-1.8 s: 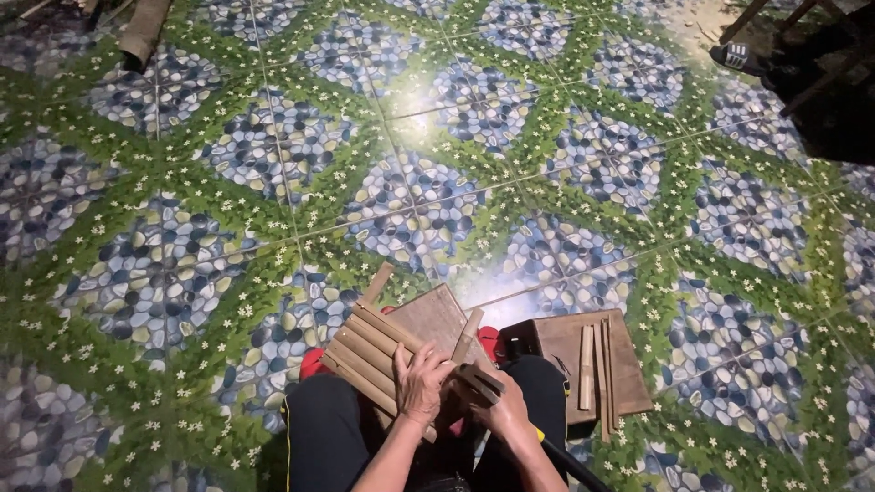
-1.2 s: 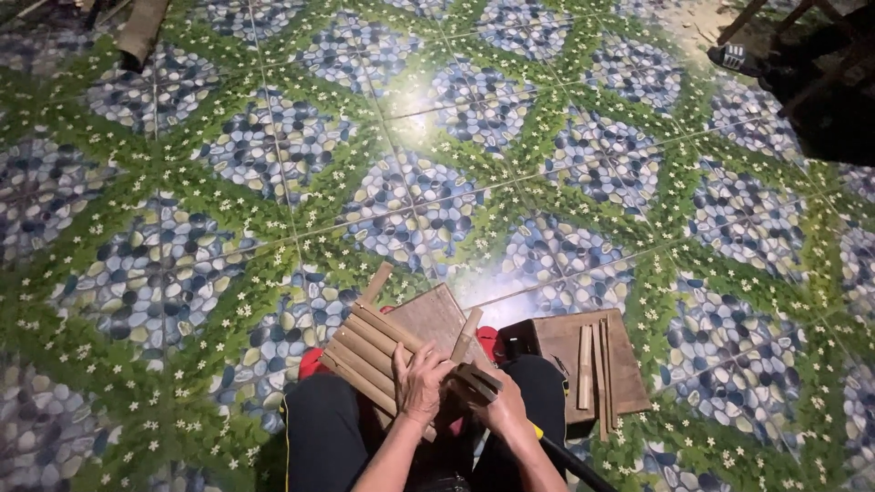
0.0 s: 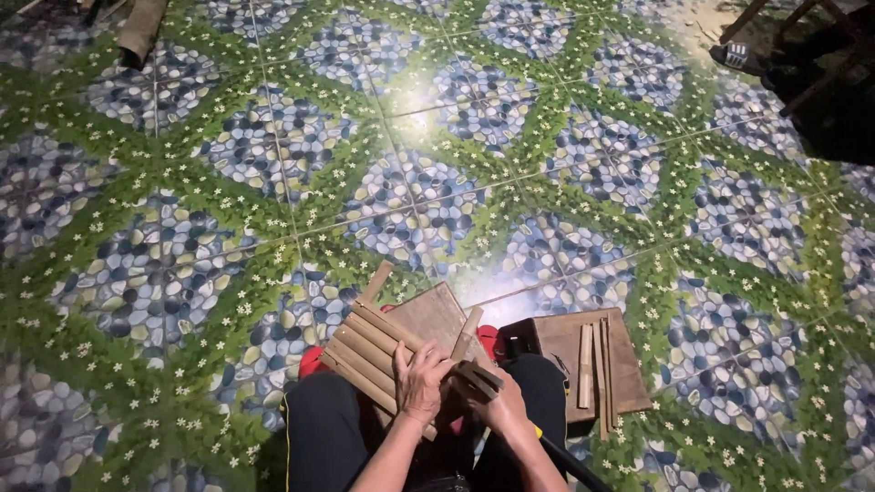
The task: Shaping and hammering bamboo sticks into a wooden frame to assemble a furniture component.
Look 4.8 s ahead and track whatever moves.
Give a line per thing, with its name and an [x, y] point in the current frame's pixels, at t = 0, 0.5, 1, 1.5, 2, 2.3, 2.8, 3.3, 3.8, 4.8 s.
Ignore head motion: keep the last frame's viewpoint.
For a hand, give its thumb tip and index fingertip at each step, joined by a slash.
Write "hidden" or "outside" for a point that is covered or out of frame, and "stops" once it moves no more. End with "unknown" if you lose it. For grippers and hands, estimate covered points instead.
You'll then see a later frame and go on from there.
right hand: [458, 383]/[465, 361] [455, 382]/[465, 364] [459, 389]/[467, 371] [454, 387]/[465, 354] [453, 390]/[466, 352] [455, 383]/[466, 372] [455, 384]/[466, 370] [459, 386]/[463, 379] [453, 386]/[466, 372] [454, 384]/[465, 352]

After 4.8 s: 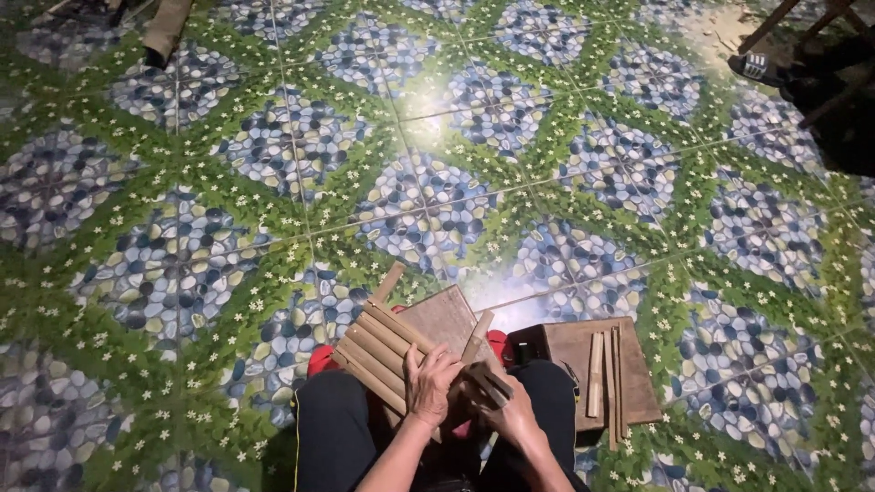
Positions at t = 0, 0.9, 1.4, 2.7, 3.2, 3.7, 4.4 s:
claw hammer with yellow and black handle: [522, 424] [489, 377] [423, 370] [398, 411] [409, 414] [423, 409] [427, 414]
left hand: [473, 375]/[467, 370] [494, 392]/[469, 335] [426, 356]/[433, 325] [417, 403]/[421, 374] [431, 403]/[435, 377] [449, 396]/[458, 369] [455, 405]/[459, 379]
right hand: [464, 387]/[476, 355] [475, 355]/[479, 293] [464, 377]/[479, 338] [452, 371]/[457, 367] [461, 371]/[458, 356] [454, 370]/[461, 345] [458, 369]/[459, 347]

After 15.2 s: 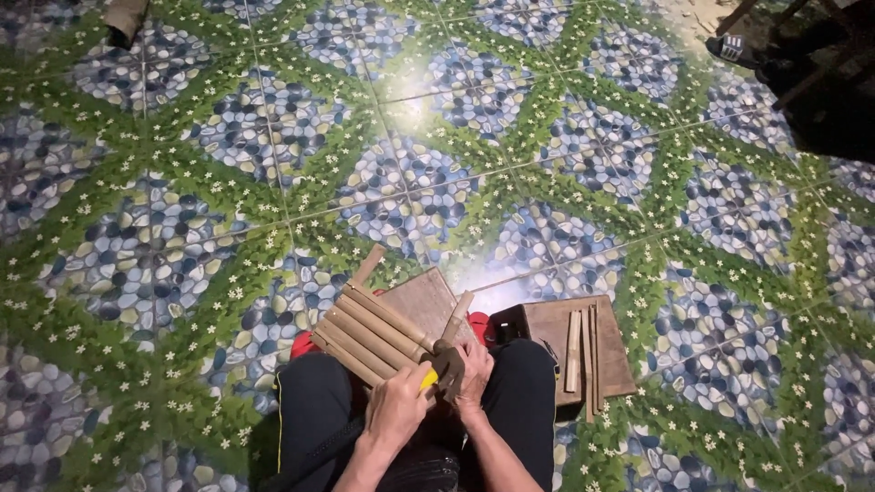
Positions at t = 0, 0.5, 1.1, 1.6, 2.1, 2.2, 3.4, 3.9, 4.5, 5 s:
left hand: [428, 389]/[428, 367] [424, 385]/[428, 367] [425, 386]/[429, 370] [424, 391]/[428, 368] [423, 391]/[426, 369] [422, 390]/[426, 369] [424, 390]/[425, 362] [425, 394]/[424, 364] [427, 396]/[426, 367] [408, 395]/[415, 376]

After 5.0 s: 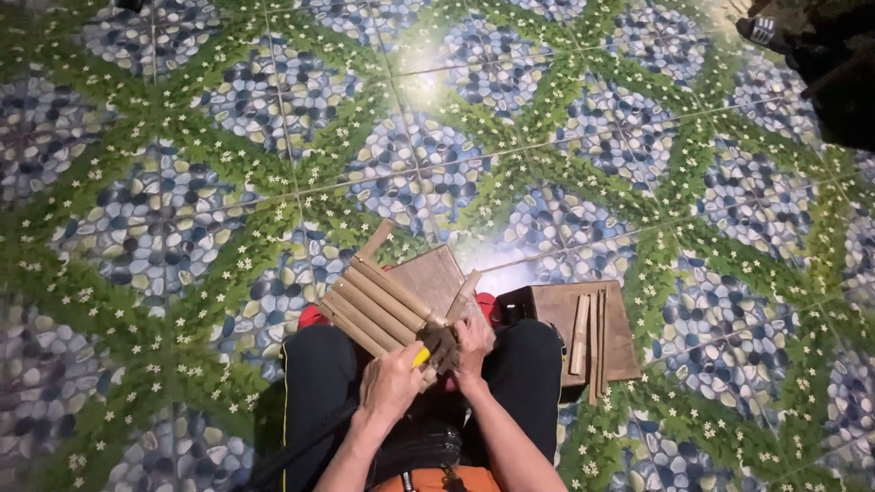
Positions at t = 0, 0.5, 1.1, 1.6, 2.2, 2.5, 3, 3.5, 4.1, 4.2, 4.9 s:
claw hammer with yellow and black handle: [401, 377] [389, 369] [395, 365] [394, 364] [397, 362] [401, 368] [402, 365] [397, 365] [394, 363] [393, 359] [373, 342]
left hand: [413, 368]/[421, 350] [412, 357]/[409, 337] [418, 352]/[416, 333] [418, 351]/[415, 332] [424, 350]/[420, 333] [425, 355]/[422, 336] [428, 354]/[424, 335] [424, 351]/[421, 333] [420, 350]/[418, 333] [417, 349]/[412, 342] [411, 342]/[399, 334]
right hand: [453, 327]/[456, 333] [438, 332]/[441, 332] stops

